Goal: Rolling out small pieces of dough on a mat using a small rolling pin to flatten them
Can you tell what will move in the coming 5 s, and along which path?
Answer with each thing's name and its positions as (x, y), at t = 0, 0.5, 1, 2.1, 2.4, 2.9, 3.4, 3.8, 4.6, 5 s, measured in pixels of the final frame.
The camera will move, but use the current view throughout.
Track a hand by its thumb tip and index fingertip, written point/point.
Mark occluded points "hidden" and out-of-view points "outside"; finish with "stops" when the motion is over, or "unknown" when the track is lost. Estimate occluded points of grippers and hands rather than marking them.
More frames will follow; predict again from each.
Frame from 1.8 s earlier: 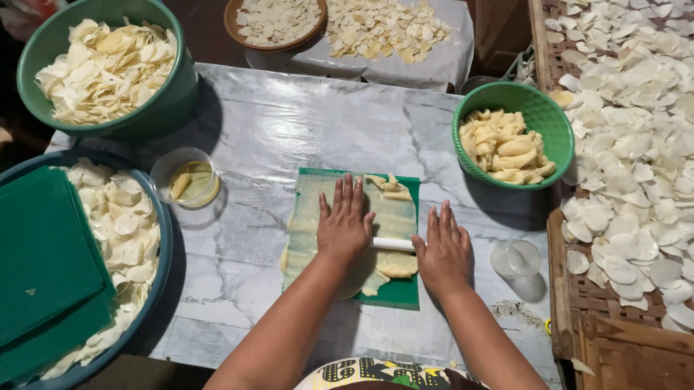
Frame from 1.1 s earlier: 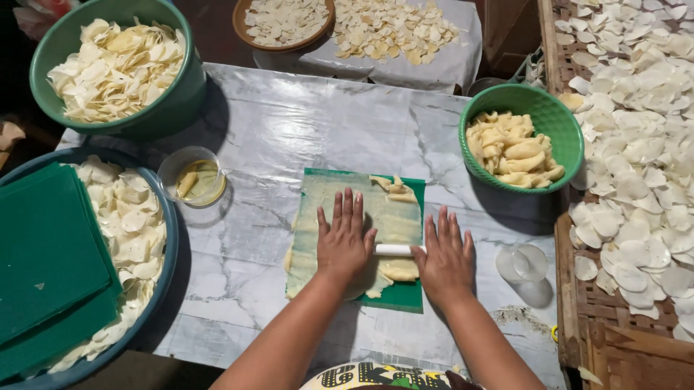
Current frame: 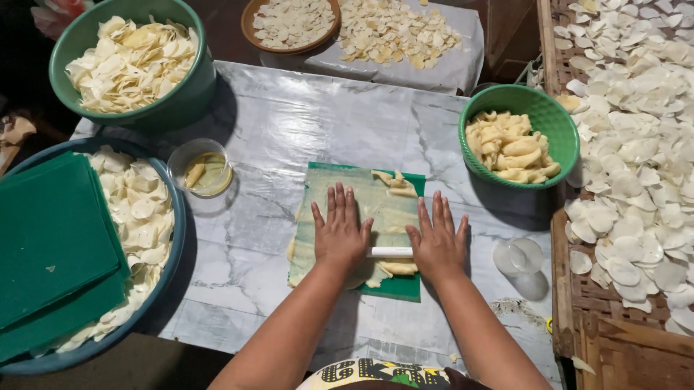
white rolling pin: (390, 252) (392, 276) (392, 244) (396, 209) (393, 217) (402, 206) (400, 203) (394, 196) (396, 236) (403, 252)
left hand: (374, 220)/(351, 190) (350, 282)/(377, 253) (373, 242)/(364, 211) (376, 172)/(362, 150) (376, 188)/(360, 162) (379, 182)/(369, 158) (376, 180)/(366, 155) (380, 153)/(364, 130) (379, 210)/(372, 178) (349, 259)/(360, 219)
right hand: (406, 227)/(420, 200) (439, 288)/(426, 266) (407, 249)/(422, 219) (392, 196)/(416, 166) (414, 233)/(414, 218) (408, 214)/(424, 189) (402, 211)/(425, 182) (403, 182)/(430, 154) (413, 229)/(434, 204) (438, 297)/(439, 287)

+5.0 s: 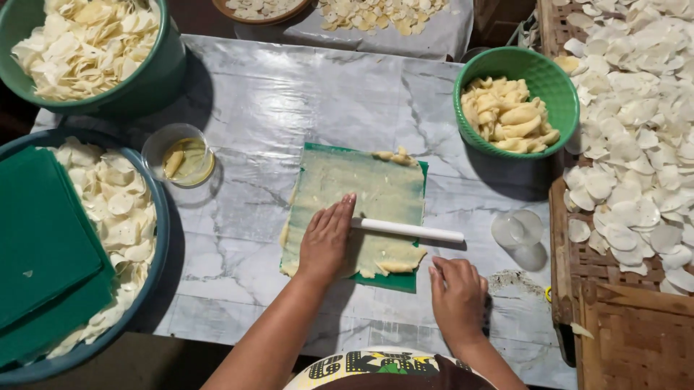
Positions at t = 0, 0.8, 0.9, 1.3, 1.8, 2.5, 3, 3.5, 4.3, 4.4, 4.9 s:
white rolling pin: (396, 229) (396, 229) (400, 225) (397, 252) (396, 239) (397, 262) (396, 257) (395, 256) (379, 279) (375, 261) (378, 242)
left hand: (342, 239)/(351, 198) (355, 237)/(369, 220) (344, 233)/(364, 222) (347, 251)/(369, 243) (379, 222)/(376, 189) (370, 266)/(381, 247) (371, 251)/(369, 217) (366, 235)/(362, 198) (318, 277)/(349, 255) (326, 254)/(347, 238) (348, 274)/(347, 215)
right hand: (433, 271)/(433, 261) (430, 249)/(427, 246) (441, 249)/(441, 236) (431, 258)/(438, 239) (425, 228)/(439, 200) (422, 273)/(437, 243) (420, 265)/(441, 236) (427, 246)/(440, 229) (426, 296)/(419, 271) (415, 277)/(410, 253) (410, 273)/(438, 242)

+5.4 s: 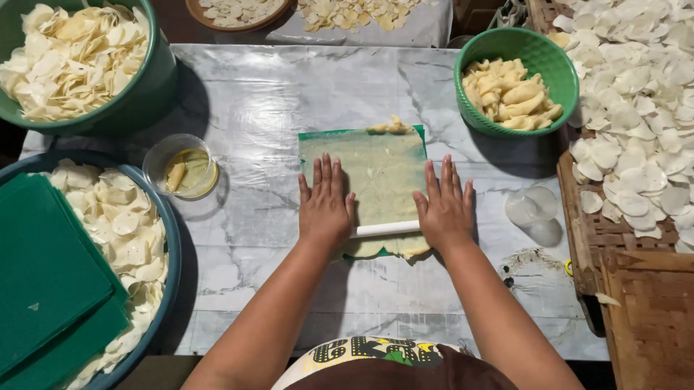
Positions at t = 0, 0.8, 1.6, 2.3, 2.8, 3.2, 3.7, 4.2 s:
white rolling pin: (386, 229) (387, 283) (367, 169) (360, 206) (365, 212) (361, 215) (374, 165) (381, 164)
small strip of dough: (391, 128) (391, 128) (391, 128) (399, 156) (396, 167) (393, 159) stops
left hand: (355, 194)/(338, 162) (329, 287)/(344, 264) (348, 165)/(335, 141) (360, 213)/(368, 186) (357, 215)/(368, 204) (359, 214)/(365, 204) (365, 178)/(371, 138) (370, 156)/(365, 131)
right hand: (414, 193)/(428, 162) (435, 292)/(424, 278) (379, 172)/(393, 138) (411, 170)/(407, 153) (406, 176)/(410, 169) (405, 232)/(402, 219) (421, 182)/(411, 163) (410, 172)/(422, 147)

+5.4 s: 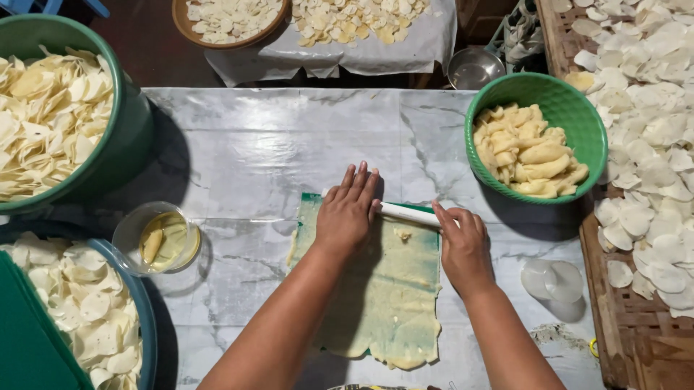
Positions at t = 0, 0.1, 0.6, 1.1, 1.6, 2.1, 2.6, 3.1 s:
white rolling pin: (394, 210) (397, 207) (398, 213) (395, 209) (396, 228) (395, 249) (412, 247) (409, 230)
left hand: (378, 203)/(375, 173) (378, 193)/(375, 162) (374, 194)/(363, 163) (370, 179)/(360, 151) (375, 191)/(360, 160) (367, 237)/(359, 201) (376, 247)/(357, 209) (362, 256)/(359, 224)
right hand: (443, 229)/(436, 204) (443, 224)/(437, 196) (423, 214)/(443, 186) (417, 192)/(439, 170) (421, 209)/(439, 183) (438, 237)/(447, 248) (391, 264)/(412, 229) (407, 224)/(430, 187)

